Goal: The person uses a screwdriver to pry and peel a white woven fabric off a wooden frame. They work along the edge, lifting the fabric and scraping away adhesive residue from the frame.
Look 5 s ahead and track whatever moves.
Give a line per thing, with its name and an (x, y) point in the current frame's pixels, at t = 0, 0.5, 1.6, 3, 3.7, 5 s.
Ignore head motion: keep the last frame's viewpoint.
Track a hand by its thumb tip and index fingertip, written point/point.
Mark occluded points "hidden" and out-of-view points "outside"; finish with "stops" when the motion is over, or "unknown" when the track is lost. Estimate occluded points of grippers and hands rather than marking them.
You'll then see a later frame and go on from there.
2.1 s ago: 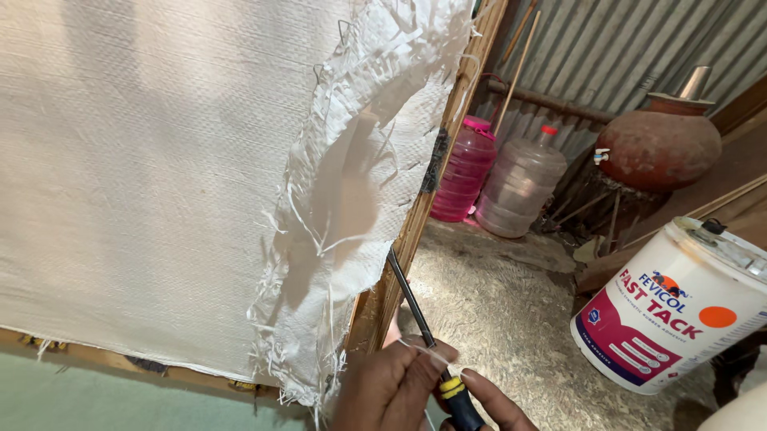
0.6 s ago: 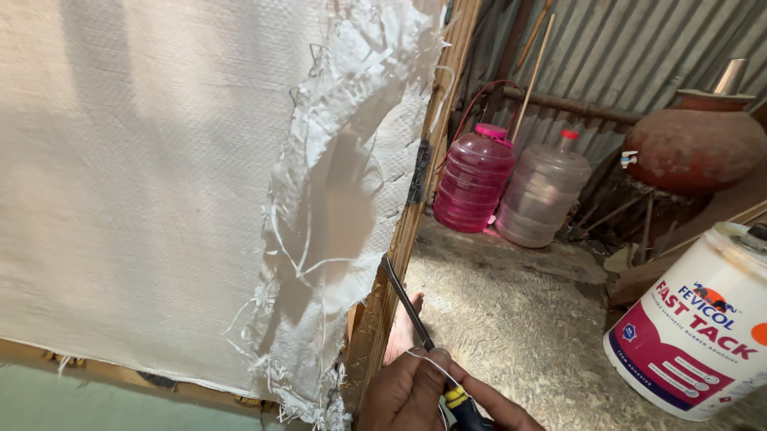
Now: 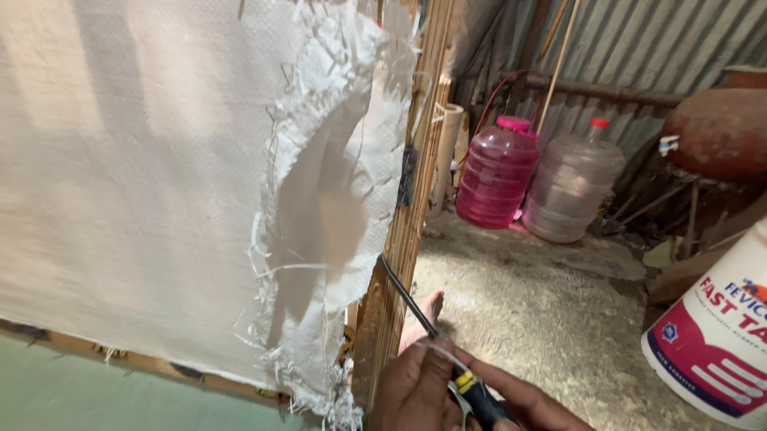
black and yellow screwdriver: (455, 365) (442, 351) (431, 341) (424, 290) (421, 344) (418, 312)
white woven fabric sheet: (198, 186) (198, 186) (181, 187) (191, 185) (184, 191) (156, 210)
left hand: (439, 344)/(464, 365) (433, 338)/(455, 356) (335, 292)/(337, 291) (331, 274)/(343, 257) (398, 290)/(346, 257) (385, 292)/(353, 263)
right hand: (480, 422)/(466, 372) (469, 397)/(458, 356) (455, 380)/(444, 339) (432, 269)/(428, 306) (432, 379)/(423, 360) (414, 323)/(413, 297)

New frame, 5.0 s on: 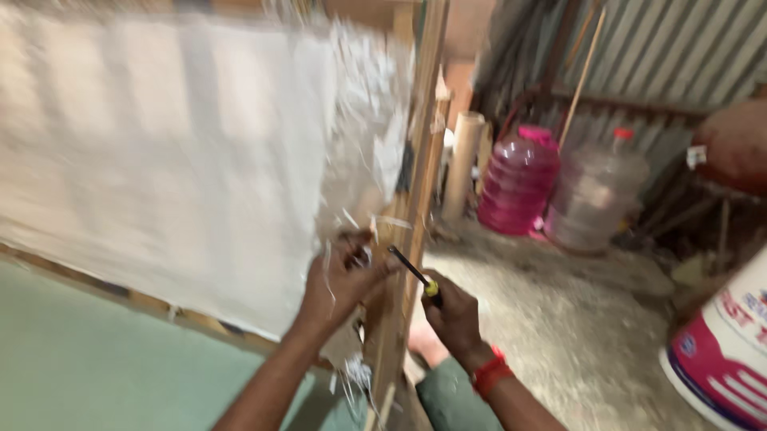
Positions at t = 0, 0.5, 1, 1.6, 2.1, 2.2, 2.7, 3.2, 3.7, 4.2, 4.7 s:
black and yellow screwdriver: (427, 284) (435, 358) (414, 328) (425, 340) (417, 328) (415, 329) (410, 332) (425, 330) (474, 403) (484, 353) (494, 301)
white woven fabric sheet: (198, 168) (202, 161) (214, 170) (215, 169) (225, 173) (227, 174) (211, 179) (229, 186) (213, 206) (191, 149) (197, 127)
left hand: (395, 256)/(368, 230) (355, 251)/(360, 238) (386, 287)/(364, 228) (385, 292)/(359, 230) (381, 291)/(365, 231) (382, 291)/(367, 232) (382, 289)/(368, 228) (394, 311)/(377, 243) (351, 297)/(337, 290) (415, 184)/(382, 165) (378, 181)/(372, 170)
right hand: (422, 294)/(423, 269) (443, 384)/(428, 366) (419, 356)/(409, 332) (453, 360)/(415, 350) (420, 360)/(426, 325) (414, 357)/(423, 323) (416, 367)/(406, 346) (430, 350)/(428, 335) outside/(467, 414) (433, 363)/(438, 334) (499, 357)/(495, 304)

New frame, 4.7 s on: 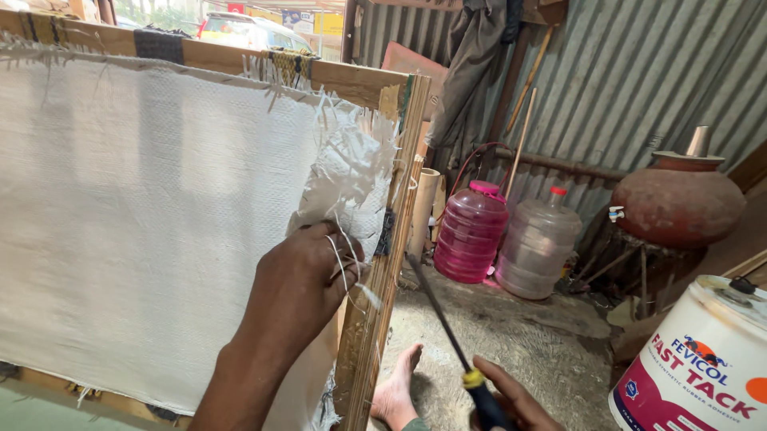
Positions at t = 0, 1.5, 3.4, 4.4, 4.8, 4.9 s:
black and yellow screwdriver: (467, 369) (434, 379) hidden (425, 371) (415, 367) (402, 357)
white woven fabric sheet: (186, 233) (210, 236) (213, 236) (194, 226) (202, 225) (204, 226)
left hand: (358, 270)/(351, 260) (362, 285)/(351, 276) (412, 318)/(362, 307) (356, 284)/(344, 276) (362, 282)/(358, 287) (360, 279)/(360, 284)
right hand: (479, 429)/(469, 371) (470, 425)/(460, 387) unknown

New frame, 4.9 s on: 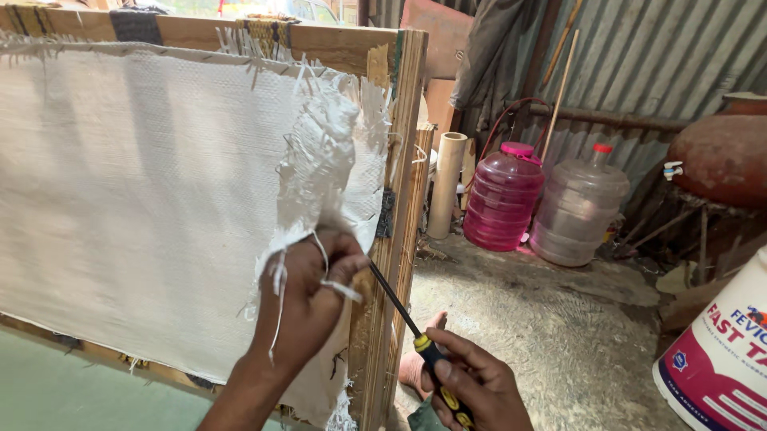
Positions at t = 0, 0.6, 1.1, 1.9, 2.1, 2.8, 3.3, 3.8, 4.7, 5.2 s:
black and yellow screwdriver: (418, 335) (426, 333) (454, 245) (426, 335) (434, 347) (426, 352) (422, 319) (428, 317) (440, 314) (431, 326)
white woven fabric sheet: (186, 210) (179, 211) (147, 220) (174, 219) (176, 222) (181, 224) (175, 231) (178, 225) (169, 214) (163, 221)
left hand: (362, 259)/(363, 265) (344, 252)/(342, 250) (328, 242)/(328, 237) (326, 245)/(339, 232) (326, 245)/(340, 232) (326, 250)/(339, 237) (333, 248)/(344, 234) (357, 242)/(342, 223) (377, 252)/(372, 238) (392, 252)/(373, 260)
right hand: (446, 373)/(434, 340) (436, 366)/(444, 323) (447, 272)/(453, 261) (439, 360)/(420, 349) (444, 370)/(423, 355) (458, 396)/(428, 358) (422, 331)/(424, 297) (447, 319)/(433, 327) (473, 367)/(464, 312) (452, 401)/(457, 330)

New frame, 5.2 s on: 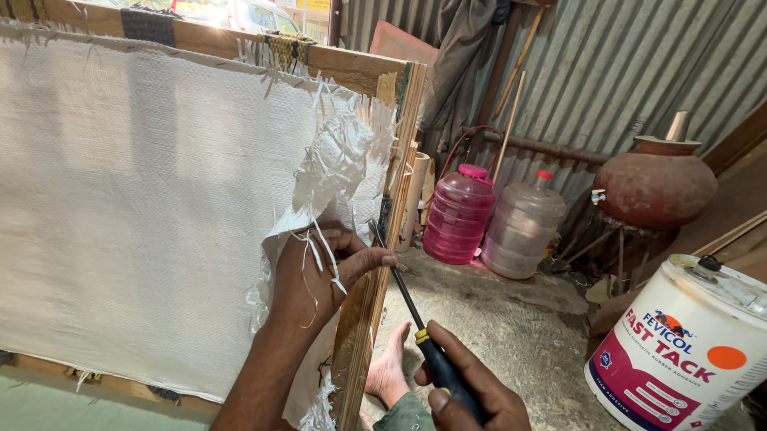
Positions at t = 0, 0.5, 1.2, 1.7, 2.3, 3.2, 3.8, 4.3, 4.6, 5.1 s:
black and yellow screwdriver: (418, 326) (411, 339) (422, 330) (408, 329) (414, 319) (432, 328) (414, 339) (415, 335) (405, 321) (412, 305)
white woven fabric sheet: (180, 221) (196, 217) (189, 216) (196, 218) (188, 217) (201, 215) (198, 216) (184, 217) stops
left hand: (394, 256)/(373, 264) (391, 253)/(367, 270) (394, 251)/(369, 274) (383, 242)/(373, 264) (387, 237)/(371, 264) (378, 246)/(356, 246) (368, 244)/(359, 239) (366, 244)/(361, 238) stops
right hand: (439, 391)/(441, 328) (412, 403)/(416, 354) (430, 398)/(441, 342) (412, 384)/(424, 343) (422, 353)/(426, 320) (445, 373)/(445, 332) (415, 381)/(430, 339) (421, 379)/(429, 330) (406, 356)/(414, 324) (416, 336)/(421, 306)

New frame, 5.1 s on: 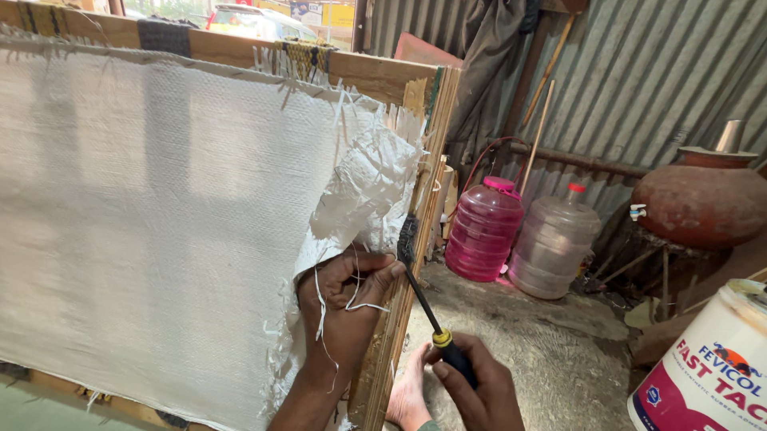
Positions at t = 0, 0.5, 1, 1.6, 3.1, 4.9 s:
black and yellow screwdriver: (437, 330) (423, 315) (496, 411) (484, 342) (474, 332) (495, 382)
white woven fabric sheet: (198, 233) (190, 228) (187, 233) (204, 232) (209, 241) (199, 213)
left hand: (396, 268)/(391, 261) (394, 264)/(390, 258) (387, 243)/(385, 234) (417, 256)/(397, 229) (400, 259)/(387, 251) (402, 218)/(400, 212)
right hand: (442, 366)/(447, 331) (438, 324)/(422, 348) (427, 340)/(407, 357) (509, 393)/(504, 332) (485, 378)/(493, 334) (499, 415)/(500, 366)

